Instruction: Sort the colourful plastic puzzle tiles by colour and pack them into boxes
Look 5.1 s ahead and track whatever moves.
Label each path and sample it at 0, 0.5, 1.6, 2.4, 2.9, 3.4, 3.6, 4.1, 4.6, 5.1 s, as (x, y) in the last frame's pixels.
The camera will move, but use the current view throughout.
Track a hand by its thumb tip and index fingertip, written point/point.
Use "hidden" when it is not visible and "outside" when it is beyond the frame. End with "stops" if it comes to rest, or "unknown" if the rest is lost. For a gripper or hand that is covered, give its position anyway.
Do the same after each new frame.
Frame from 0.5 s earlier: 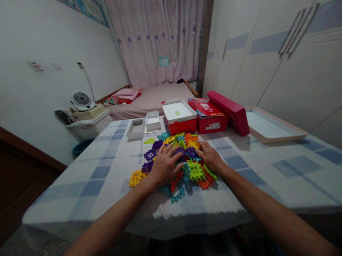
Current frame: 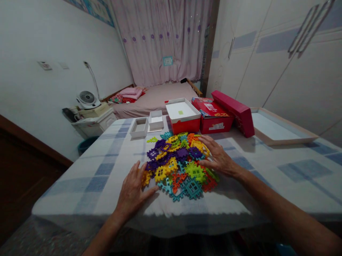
pile of colourful puzzle tiles: (179, 164) (178, 165) (182, 159) (184, 162) (184, 163) (186, 163) (186, 164) (183, 162) stops
left hand: (155, 186)/(146, 164) (162, 170)/(156, 156) (195, 203)/(200, 177) (164, 131)/(165, 133) (171, 136)/(168, 136) (187, 142)/(189, 140) (187, 145)/(187, 141) (161, 138)/(162, 138) (167, 136)/(171, 137) (155, 139)/(159, 143)
right hand: (198, 162)/(197, 141) (195, 171)/(194, 149) (209, 147)/(206, 143) (215, 150)/(213, 144) (214, 152)/(211, 147) stops

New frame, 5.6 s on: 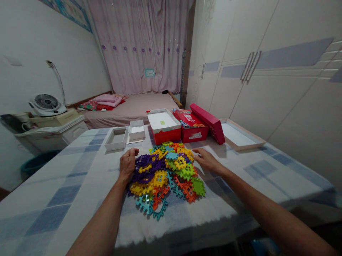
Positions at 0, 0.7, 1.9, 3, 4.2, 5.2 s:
yellow puzzle tile: (186, 154) (187, 156) (189, 160) (211, 153) hidden hidden
yellow puzzle tile: hidden (180, 165) (180, 165) (180, 165) (203, 152) (212, 153)
purple puzzle tile: hidden (185, 167) (185, 167) (185, 167) (200, 160) (192, 171)
right hand: (193, 156)/(191, 153) (192, 152)/(190, 152) (193, 162)/(191, 159) (216, 147)/(219, 142) (201, 155)/(203, 157) (210, 153)/(208, 148)

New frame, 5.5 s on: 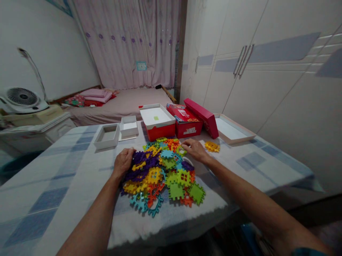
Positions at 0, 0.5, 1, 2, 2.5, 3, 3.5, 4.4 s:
yellow frame puzzle tile: hidden hidden (157, 147) (152, 140) (206, 143) (202, 143) stops
yellow puzzle tile: hidden hidden hidden hidden hidden hidden (155, 153) (150, 145)
left hand: (133, 149)/(136, 153) (133, 149)/(136, 152) (135, 149)/(137, 153) (135, 147)/(140, 152) (135, 148)/(139, 153) (135, 148)/(139, 153) (141, 151)/(141, 151) (139, 153)/(143, 150)
right hand: (184, 145)/(182, 147) (175, 143)/(175, 145) (159, 143)/(159, 146) (157, 140)/(158, 142) (209, 138)/(210, 139) (162, 152)/(163, 149) (162, 148)/(160, 149) (154, 143)/(155, 144)

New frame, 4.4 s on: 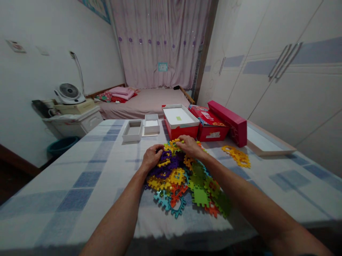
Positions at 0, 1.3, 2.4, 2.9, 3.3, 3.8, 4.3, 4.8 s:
yellow puzzle tile: (174, 144) (229, 152) (229, 157) stops
yellow puzzle tile: hidden hidden hidden hidden hidden hidden (178, 149) (182, 143)
right hand: (178, 143)/(178, 145) (234, 148)/(231, 143) (185, 155)/(183, 156) (181, 152)/(181, 151) (178, 156)/(179, 155) (178, 154)/(177, 154) (184, 144)/(181, 142) (189, 143)/(188, 144)

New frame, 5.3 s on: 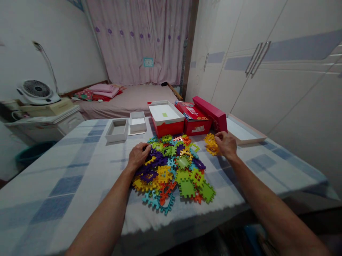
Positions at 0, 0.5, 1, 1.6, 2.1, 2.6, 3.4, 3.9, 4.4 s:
yellow window puzzle tile: (164, 174) (164, 174) (162, 175) (212, 144) (217, 148) (217, 148) (217, 148) (217, 148) hidden
yellow puzzle tile: hidden hidden hidden hidden hidden hidden (183, 145) (182, 145) (212, 141)
yellow frame puzzle tile: hidden hidden (186, 156) (186, 156) (186, 156) (183, 151) (181, 149) (185, 154) (185, 154)
right hand: (217, 137)/(215, 137) (170, 172)/(171, 160) (163, 174)/(162, 169) (216, 142)/(215, 139) (187, 162)/(182, 151) (184, 156)/(181, 148) (183, 150)/(182, 141) (188, 150)/(184, 144) (217, 138)/(213, 136)

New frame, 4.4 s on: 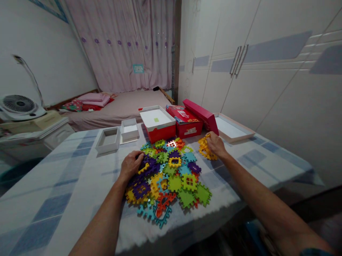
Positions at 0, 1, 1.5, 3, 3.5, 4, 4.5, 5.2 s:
yellow frame puzzle tile: (175, 162) (188, 141) (192, 145) (192, 145) (192, 145) hidden hidden hidden
yellow puzzle tile: (144, 169) (144, 169) (144, 169) (143, 170) (144, 159) (199, 142) (195, 146) (195, 146)
left hand: (143, 154)/(144, 154) (143, 154)/(144, 154) (141, 152)/(143, 153) (134, 148)/(141, 152) (130, 146)/(139, 150) (131, 146)/(139, 150) (129, 146)/(138, 150) (141, 197)/(140, 181)
right hand: (208, 139)/(205, 136) (196, 139)/(195, 144) (170, 170)/(167, 166) (145, 164)/(145, 164) (148, 157)/(147, 157) (204, 138)/(204, 138) (183, 167)/(178, 164) (155, 180)/(151, 178)

